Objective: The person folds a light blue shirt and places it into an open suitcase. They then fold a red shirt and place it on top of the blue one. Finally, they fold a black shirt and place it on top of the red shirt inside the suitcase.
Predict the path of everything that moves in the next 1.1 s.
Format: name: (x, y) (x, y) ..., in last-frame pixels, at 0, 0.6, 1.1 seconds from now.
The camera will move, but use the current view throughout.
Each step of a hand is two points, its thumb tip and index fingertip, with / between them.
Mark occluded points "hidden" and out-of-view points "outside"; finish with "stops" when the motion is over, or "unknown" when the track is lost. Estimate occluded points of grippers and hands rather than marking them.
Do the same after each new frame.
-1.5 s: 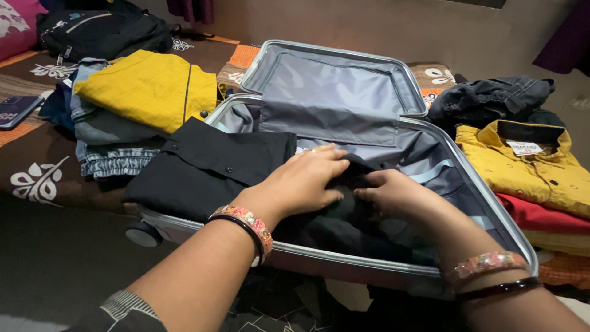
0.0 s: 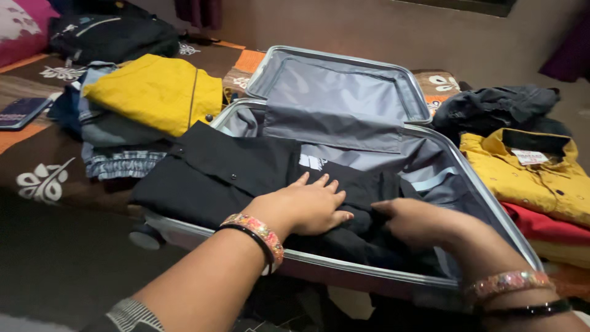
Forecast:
black shirt: (355, 205) (359, 204) (372, 214)
left hand: (348, 219)/(341, 197) (352, 213)/(345, 198) (366, 218)/(367, 208)
right hand: (391, 226)/(367, 202) (389, 215)/(379, 198) (430, 264)/(419, 243)

